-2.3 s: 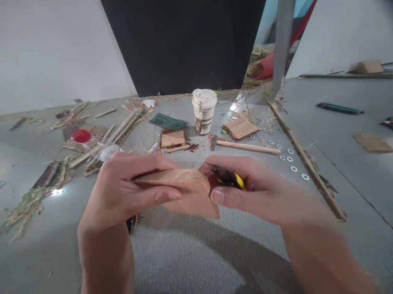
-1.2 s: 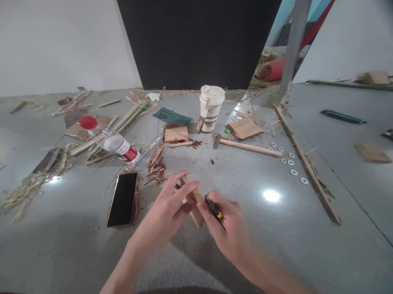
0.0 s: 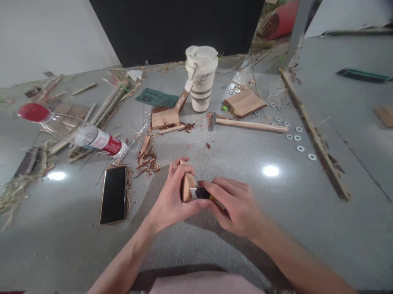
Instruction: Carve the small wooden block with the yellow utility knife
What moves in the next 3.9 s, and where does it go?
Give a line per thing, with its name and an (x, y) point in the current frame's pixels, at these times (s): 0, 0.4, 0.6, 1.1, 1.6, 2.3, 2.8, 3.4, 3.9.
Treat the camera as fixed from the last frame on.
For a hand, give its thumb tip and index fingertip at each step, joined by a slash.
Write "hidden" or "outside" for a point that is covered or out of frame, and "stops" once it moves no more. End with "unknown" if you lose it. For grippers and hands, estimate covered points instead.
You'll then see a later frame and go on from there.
yellow and black utility knife: (209, 195) (207, 199) (206, 199) (208, 200) (206, 204) (206, 204) (206, 200) (207, 201) (207, 204)
left hand: (209, 200)/(195, 178) (209, 204)/(197, 184) (209, 204)/(196, 184) (211, 211)/(192, 185) (209, 213)/(195, 187) (212, 217)/(192, 185) (209, 206)/(194, 186) (211, 212)/(187, 183) (212, 213)/(193, 185)
right hand: (205, 198)/(198, 190) (205, 201)/(199, 192) (204, 200)/(198, 190) (205, 202)/(199, 190) (202, 207)/(197, 195) (203, 206)/(197, 196) (205, 200)/(200, 192) (203, 203)/(198, 194) (204, 204)/(198, 195)

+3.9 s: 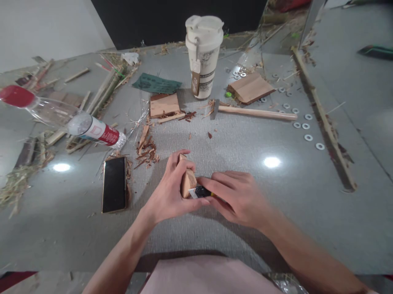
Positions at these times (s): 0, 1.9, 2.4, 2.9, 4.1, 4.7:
small wooden block: (187, 181) (182, 182) (184, 184) (184, 184) (175, 185) (177, 193)
yellow and black utility knife: (209, 194) (264, 199) hidden hidden (219, 179) (227, 181)
left hand: (213, 202)/(194, 174) (197, 181)/(188, 172) (200, 185)/(190, 173) (199, 185)/(190, 173) (193, 197)/(183, 178) (193, 202)/(185, 182)
right hand: (206, 194)/(199, 185) (256, 186)/(238, 211) unknown

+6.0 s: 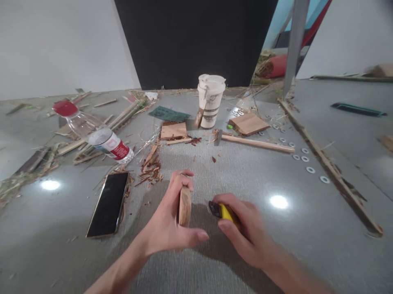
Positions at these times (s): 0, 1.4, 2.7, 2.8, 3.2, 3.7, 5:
small wooden block: (185, 207) (188, 212) (191, 213) (190, 213) (191, 219) (190, 216) (187, 211)
yellow and black utility knife: (223, 212) (213, 226) (214, 228) (213, 229) (225, 214) (214, 232) (215, 230)
left hand: (214, 239)/(193, 194) (215, 235)/(195, 202) (219, 240)/(196, 206) (218, 239)/(195, 207) (216, 235)/(197, 213) (222, 243)/(195, 208) (220, 238)/(190, 200)
right hand: (216, 220)/(213, 213) (212, 233)/(205, 218) (212, 233)/(207, 218) (211, 235)/(206, 218) (220, 219)/(214, 205) (214, 239)/(207, 224) (212, 235)/(205, 223)

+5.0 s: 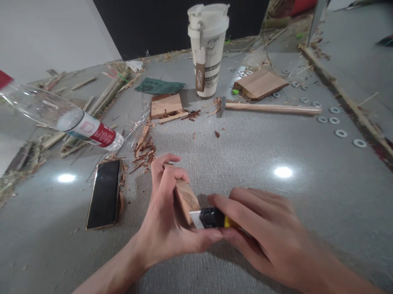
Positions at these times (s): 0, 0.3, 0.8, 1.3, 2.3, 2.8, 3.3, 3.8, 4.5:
small wooden block: (185, 201) (183, 201) (182, 209) (175, 193) (178, 197) (178, 193) (184, 196) stops
yellow and black utility knife: (222, 219) (222, 219) (227, 205) (233, 199) (228, 203) (229, 203) (228, 204) (227, 205) (226, 207)
left hand: (231, 234)/(189, 186) (227, 231)/(188, 189) (217, 216)/(181, 194) (195, 196)/(182, 186) (164, 183)/(177, 185) (171, 189)/(183, 183) (212, 207)/(195, 191) (196, 201)/(190, 191) (190, 201)/(192, 193)
right hand: (219, 227)/(210, 210) (218, 226)/(210, 210) (224, 214)/(216, 199) (227, 206)/(221, 198) (225, 208)/(219, 201) (225, 209)/(218, 200) (224, 209)/(219, 201) (223, 211)/(217, 203) (221, 213)/(215, 205)

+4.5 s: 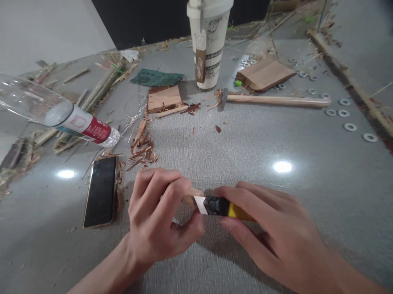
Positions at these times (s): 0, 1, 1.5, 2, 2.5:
yellow and black utility knife: (228, 207) (227, 217) (228, 216) (228, 211) (228, 216)
left hand: (189, 201)/(192, 193) (226, 225)/(192, 186) (223, 218)/(191, 192) (216, 212)/(186, 196) (234, 242)/(187, 197)
right hand: (223, 214)/(216, 204) (231, 220)/(218, 216) (228, 220)/(220, 215) (225, 212)/(219, 202) (225, 220)/(216, 208)

